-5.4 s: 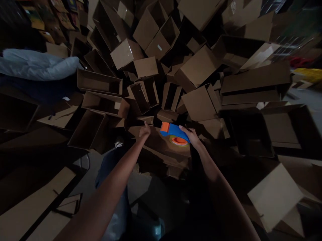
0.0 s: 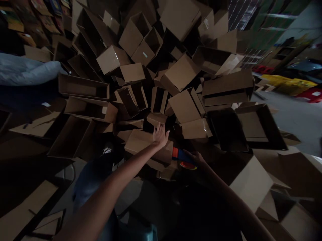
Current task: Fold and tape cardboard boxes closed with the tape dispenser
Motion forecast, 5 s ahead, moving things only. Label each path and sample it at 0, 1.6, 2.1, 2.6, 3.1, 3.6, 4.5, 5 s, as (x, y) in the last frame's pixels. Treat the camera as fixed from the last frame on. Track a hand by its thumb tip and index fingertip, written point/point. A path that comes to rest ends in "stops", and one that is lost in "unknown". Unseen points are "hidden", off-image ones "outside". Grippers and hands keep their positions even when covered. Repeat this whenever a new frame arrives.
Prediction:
blue and orange tape dispenser: (184, 158) (177, 160) (177, 159) (180, 161) (191, 164) (189, 166) (173, 161) (171, 159)
long brown cardboard box: (149, 147) (145, 147) (141, 145) stops
left hand: (170, 129)/(166, 123) (133, 124)/(127, 124) (166, 134)/(165, 131) (167, 137)/(164, 136) stops
right hand: (184, 151)/(185, 156) (177, 156)/(176, 154) (175, 154)/(178, 157) (181, 158)/(182, 163) (194, 165)/(195, 169) (189, 166)/(192, 164) (172, 167)/(172, 155) (168, 165)/(168, 155)

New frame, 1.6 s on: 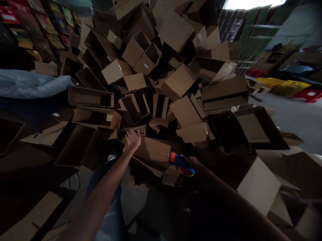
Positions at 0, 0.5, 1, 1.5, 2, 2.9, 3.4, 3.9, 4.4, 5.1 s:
blue and orange tape dispenser: (182, 164) (182, 164) (186, 165) (197, 168) (195, 170) (179, 165) (177, 164) (176, 164) (174, 162) (177, 156)
left hand: (138, 130)/(132, 130) (170, 139)/(168, 135) (171, 142)/(168, 141) stops
right hand: (182, 160)/(181, 159) (180, 158)/(183, 161) (186, 163)/(187, 167) (200, 169)/(201, 173) (195, 170)/(197, 168) (178, 172)/(177, 160) (174, 170)/(173, 160) (173, 169)/(173, 161) (171, 169)/(172, 161) (175, 159)/(178, 156)

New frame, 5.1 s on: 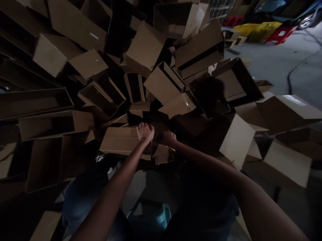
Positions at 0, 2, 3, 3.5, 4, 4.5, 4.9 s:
long brown cardboard box: (126, 142) (126, 144) (130, 141) (129, 135) (125, 145) (118, 157) (120, 162)
left hand: (151, 126)/(148, 126) (147, 122)/(149, 121) (101, 133)/(108, 138) unknown

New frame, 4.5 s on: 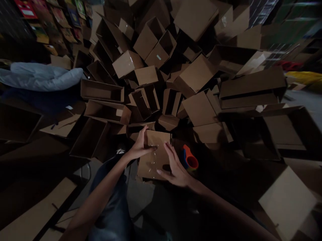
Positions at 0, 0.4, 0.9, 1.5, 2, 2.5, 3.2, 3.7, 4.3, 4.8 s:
long brown cardboard box: (155, 155) (160, 161) (163, 164) (164, 164) stops
left hand: (156, 148)/(148, 124) (161, 154)/(154, 128) (157, 146)/(157, 132) (154, 143)/(157, 133) (154, 144)/(156, 134) (160, 147)/(159, 136) (159, 147)/(157, 135) (159, 147)/(158, 136) (159, 146)/(157, 135) (162, 147)/(159, 134)
right hand: (158, 169)/(165, 144) (160, 169)/(166, 141) (166, 159)/(166, 154) (166, 159)/(169, 155) (169, 155)/(169, 156) (171, 156)/(170, 159) (172, 156)/(170, 156) (170, 155)/(171, 158) (172, 154)/(172, 154) (168, 155)/(171, 159)

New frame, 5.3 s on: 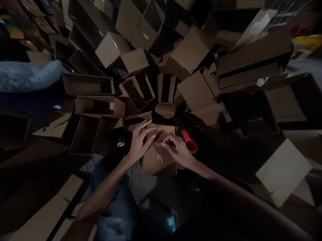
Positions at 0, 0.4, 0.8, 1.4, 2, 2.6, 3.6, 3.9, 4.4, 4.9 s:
left hand: (154, 136)/(155, 129) (158, 144)/(157, 145) (157, 143)/(156, 145) (160, 141)/(157, 142) (160, 139)/(160, 141) (159, 140)/(159, 143) (159, 142)/(159, 141) (158, 142)/(158, 144) stops
right hand: (162, 142)/(164, 145) (163, 142)/(165, 145) (163, 142)/(163, 145) (166, 141)/(165, 143) (168, 140)/(166, 140) (167, 143)/(164, 139) (165, 141)/(165, 143) (165, 141)/(165, 142) (167, 141)/(165, 138) (165, 143)/(166, 145)

